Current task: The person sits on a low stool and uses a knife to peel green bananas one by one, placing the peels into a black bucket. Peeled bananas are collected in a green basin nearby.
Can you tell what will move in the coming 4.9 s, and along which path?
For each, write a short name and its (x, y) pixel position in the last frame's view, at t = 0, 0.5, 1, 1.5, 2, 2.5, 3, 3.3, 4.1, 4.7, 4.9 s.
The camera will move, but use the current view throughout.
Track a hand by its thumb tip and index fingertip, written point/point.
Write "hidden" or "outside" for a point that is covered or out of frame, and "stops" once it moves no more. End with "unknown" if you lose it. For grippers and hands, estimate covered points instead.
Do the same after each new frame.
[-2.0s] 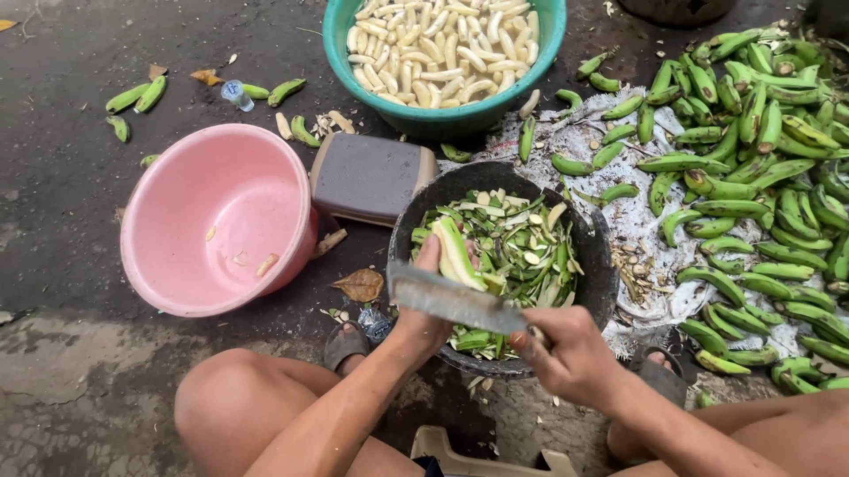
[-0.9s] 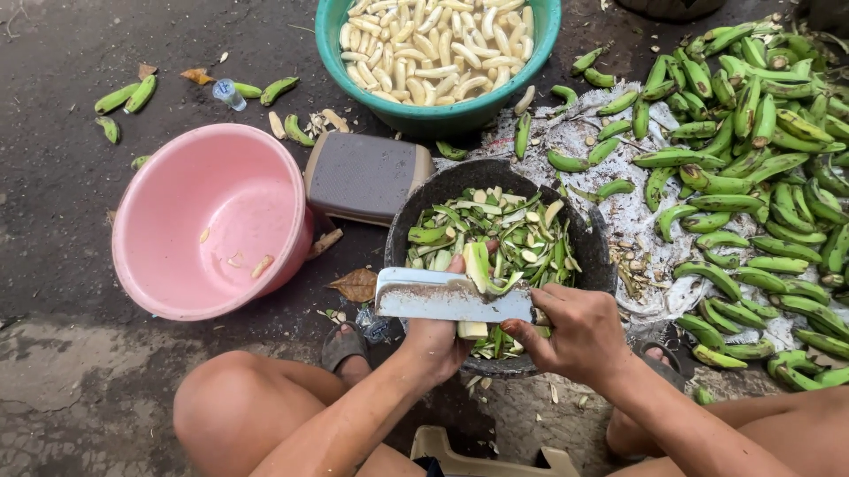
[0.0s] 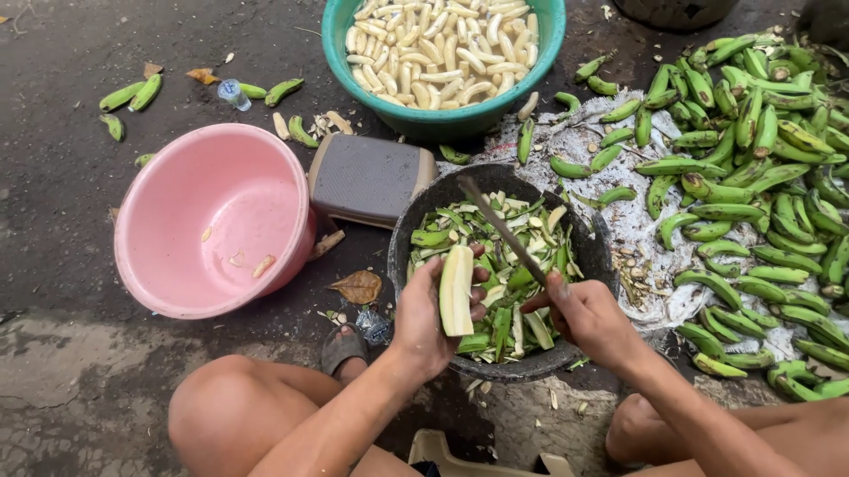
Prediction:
broad-bladed knife: (509, 238) (473, 324) (447, 339) (455, 314) (472, 279) (462, 318) (492, 243) (469, 288) (476, 295) (540, 221) (561, 197)
partly peeled banana: (456, 290) (447, 263) (467, 273) (473, 280) (481, 301) (468, 284) (478, 301) (480, 304) (474, 295) (472, 308) (485, 364)
left hand: (441, 255)/(483, 246) (420, 232)/(465, 247) (438, 240)/(478, 250) (454, 253)/(491, 246) (465, 264)/(494, 243) (450, 254)/(484, 282) (465, 263)/(497, 295) (503, 298)/(514, 276) (478, 278)/(491, 287) (460, 275)/(473, 282) (485, 340)/(484, 355)
right hand: (551, 278)/(525, 320) (520, 353)/(542, 352) (499, 358)/(535, 350) (505, 343)/(544, 347) (524, 303)/(562, 331) (514, 341)/(528, 351) (534, 295)/(559, 342) (524, 321)/(546, 340) (530, 334)/(551, 349) (555, 270)/(566, 317) (600, 239)/(570, 280)

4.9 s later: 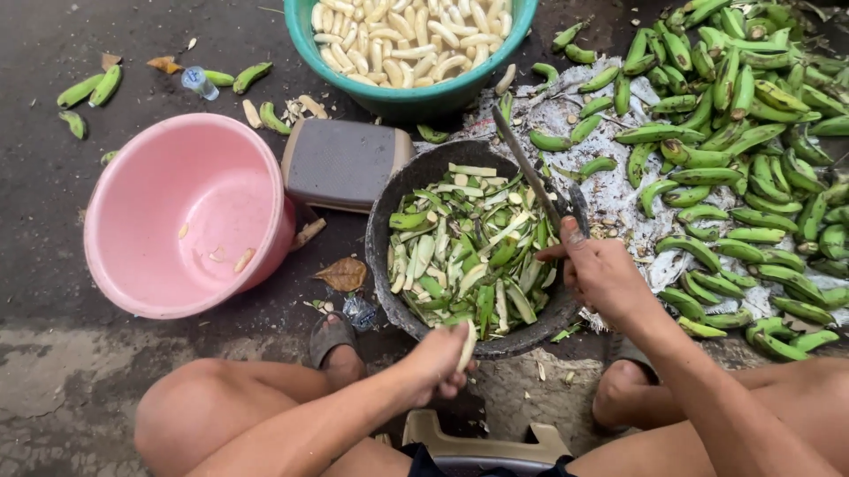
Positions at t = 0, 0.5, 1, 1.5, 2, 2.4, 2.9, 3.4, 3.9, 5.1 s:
broad-bladed knife: (528, 172) (565, 152) (576, 154) (599, 160) (621, 156) (616, 153) (602, 158) (480, 307) (479, 268) (504, 256)
thick green banana: hidden hidden hidden hidden hidden hidden (476, 224) (481, 345) (484, 327) (462, 288)
left hand: (463, 321)/(465, 335) (448, 183)/(468, 200) (486, 278)/(486, 268) (483, 242)/(485, 238) (493, 279)/(479, 277) (487, 244)/(499, 234) (493, 251)/(473, 213) (502, 325)/(503, 343) (499, 332)/(494, 320) (464, 301)/(479, 288)
right hand: (567, 213)/(542, 256) (601, 209)/(563, 248) (610, 215)/(573, 256) (634, 224)/(592, 267) (656, 222)/(602, 258) (647, 223)/(597, 255) (637, 228)/(591, 259) (525, 336)/(555, 351) (527, 308)/(558, 339) (553, 296)/(506, 345)

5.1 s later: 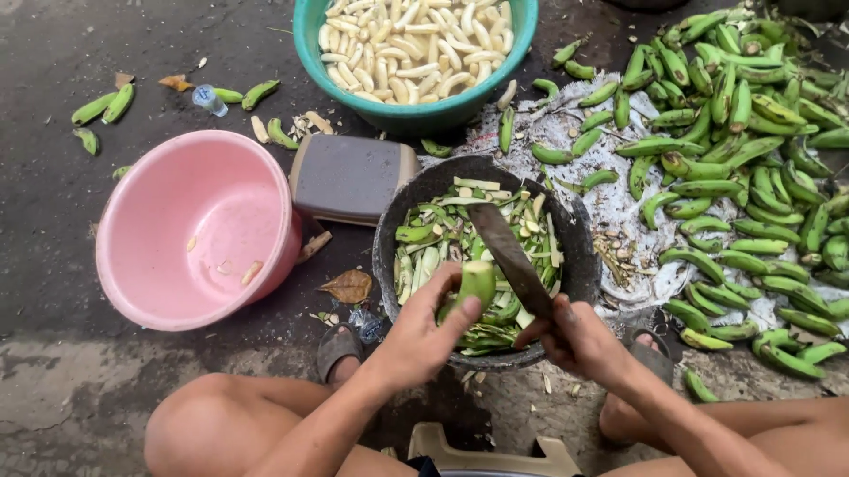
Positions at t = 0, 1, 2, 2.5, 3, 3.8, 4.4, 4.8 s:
broad-bladed knife: (512, 262) (488, 322) (524, 224) (528, 216) (492, 304) (484, 292) (498, 240) (486, 258)
thick green banana: (474, 291) (422, 303) (506, 306) (507, 309) (410, 259) (407, 271) (491, 295) (495, 309)
left hand: (477, 303)/(489, 292) (450, 309)/(445, 284) (517, 322)/(515, 281) (502, 292)/(514, 278) (436, 265)/(433, 247) (427, 282)/(432, 259) (497, 303)/(479, 266) (503, 314)/(494, 275)
right hand: (561, 301)/(515, 350) (537, 361)/(511, 387) (542, 287)/(503, 318) (513, 322)/(498, 307) (540, 339)/(499, 380) (535, 321)/(515, 349) (489, 328)/(490, 306) (500, 325)/(507, 328)

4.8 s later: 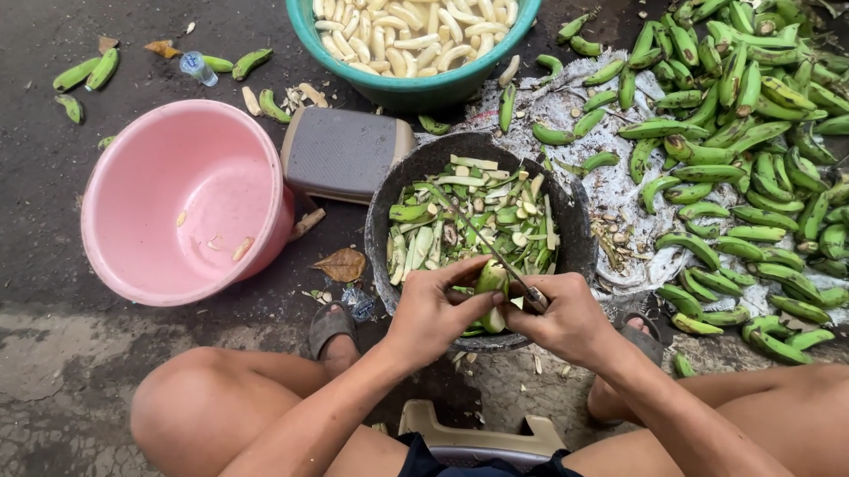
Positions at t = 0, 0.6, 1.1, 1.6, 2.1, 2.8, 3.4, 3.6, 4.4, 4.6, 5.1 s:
broad-bladed knife: (483, 241) (552, 177) (448, 300) (455, 287) (455, 303) (509, 224) (470, 289) (469, 296) (457, 272) (469, 257) (453, 277)
thick green banana: (491, 294) (463, 282) (454, 286) (460, 301) (460, 297) (434, 287) (407, 258) (408, 273) (406, 249) (423, 251) (410, 242)
left hand: (499, 299)/(491, 259) (459, 258)/(459, 250) (437, 257)/(468, 263) (438, 270)/(463, 268) (440, 265)/(463, 262) (431, 253)/(444, 271) (427, 262)/(434, 244) (426, 279)/(433, 257) (387, 231)/(422, 211) (401, 226)/(430, 197) (367, 217)/(403, 213)
right hand: (495, 310)/(502, 314) (549, 262)/(559, 279) (501, 323)/(541, 339) (506, 306)/(549, 324) (504, 320)/(539, 328) (552, 267)/(517, 304) (518, 327)/(486, 364) (519, 336)/(490, 364) (505, 309)/(473, 359) (513, 293)/(477, 345) (498, 316)/(481, 336)

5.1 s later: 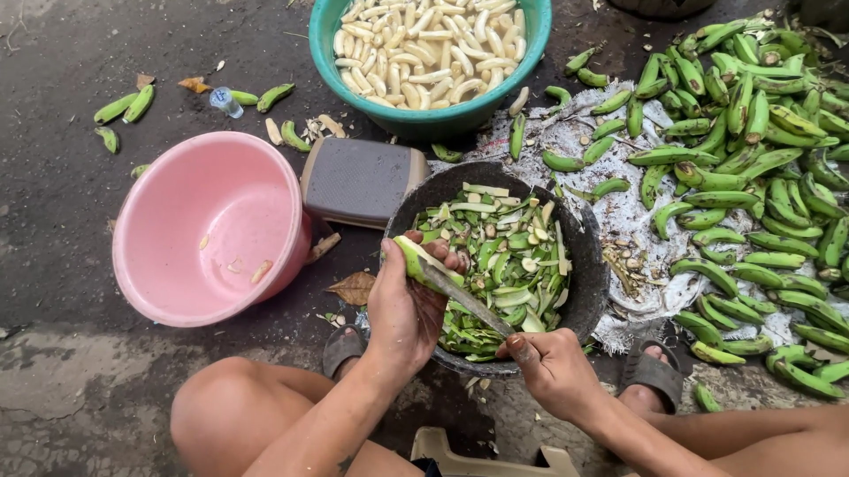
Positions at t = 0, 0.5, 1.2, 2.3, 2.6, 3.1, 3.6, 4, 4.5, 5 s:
broad-bladed knife: (467, 299) (461, 306) (493, 295) (468, 311) (459, 307) (448, 301) (463, 300) (482, 276) (434, 327) (449, 343)
thick green banana: (426, 265) (426, 275) (438, 271) (423, 280) (412, 274) (421, 275) (424, 269) (439, 294) (447, 291) (469, 305)
left hand: (385, 241)/(418, 237) (386, 245)/(419, 247) (416, 250)/(444, 245) (407, 270)/(432, 261) (389, 259)/(420, 253) (382, 251)/(415, 255) (391, 235)/(444, 258) (403, 255)/(449, 274) (398, 259)/(443, 270) (437, 261)/(488, 298)
right hand: (512, 338)/(495, 359) (511, 341)/(496, 371) (538, 330)/(502, 385) (509, 344)/(493, 399) (509, 342)/(483, 416) (494, 344)/(522, 382) (512, 328)/(555, 364) (527, 309)/(533, 353) (485, 359)/(523, 383) (502, 362)/(548, 357)

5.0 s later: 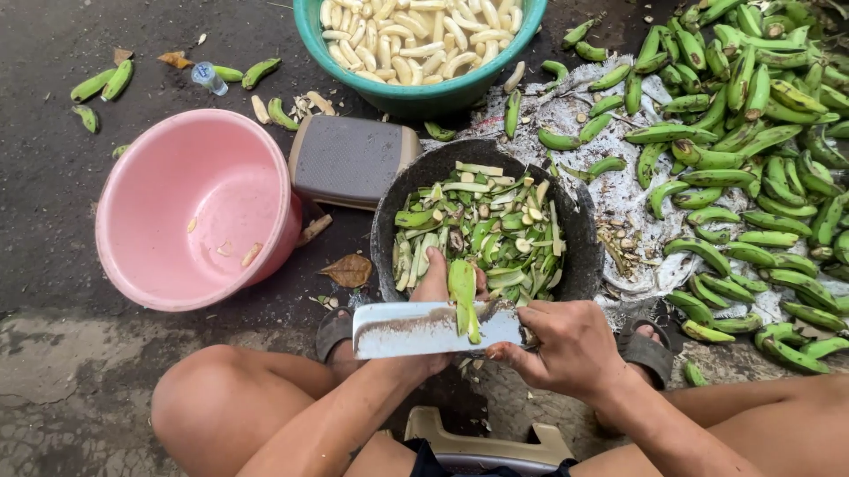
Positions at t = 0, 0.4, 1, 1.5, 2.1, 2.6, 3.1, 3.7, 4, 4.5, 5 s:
broad-bladed knife: (440, 329) (442, 331) (472, 230) (465, 251) (456, 276) (442, 329) (426, 346) (446, 318) (455, 305) (458, 293) (477, 253)
thick green banana: (462, 290) (465, 290) (454, 307) (455, 311) (455, 312) (443, 275) (447, 277) (459, 298) (459, 302) (448, 289) (468, 295)
left hand: (429, 245)/(481, 282) (431, 250)/(494, 284) (438, 263)/(469, 297) (448, 260)/(488, 306) (452, 269)/(486, 287) (403, 230)/(451, 259) (409, 239)/(459, 272) (428, 242)/(473, 288) (440, 249)/(475, 301) (434, 240)/(469, 287) (440, 249)/(492, 292)
right hand: (494, 348)/(540, 342) (494, 348)/(538, 345) (523, 271)/(530, 323) (516, 272)/(552, 317) (505, 308)/(537, 326) (494, 357)/(532, 355) (479, 364)/(522, 351) (517, 273)/(514, 329) (514, 333)/(552, 339) (513, 325)/(540, 337) (524, 294)/(558, 329)

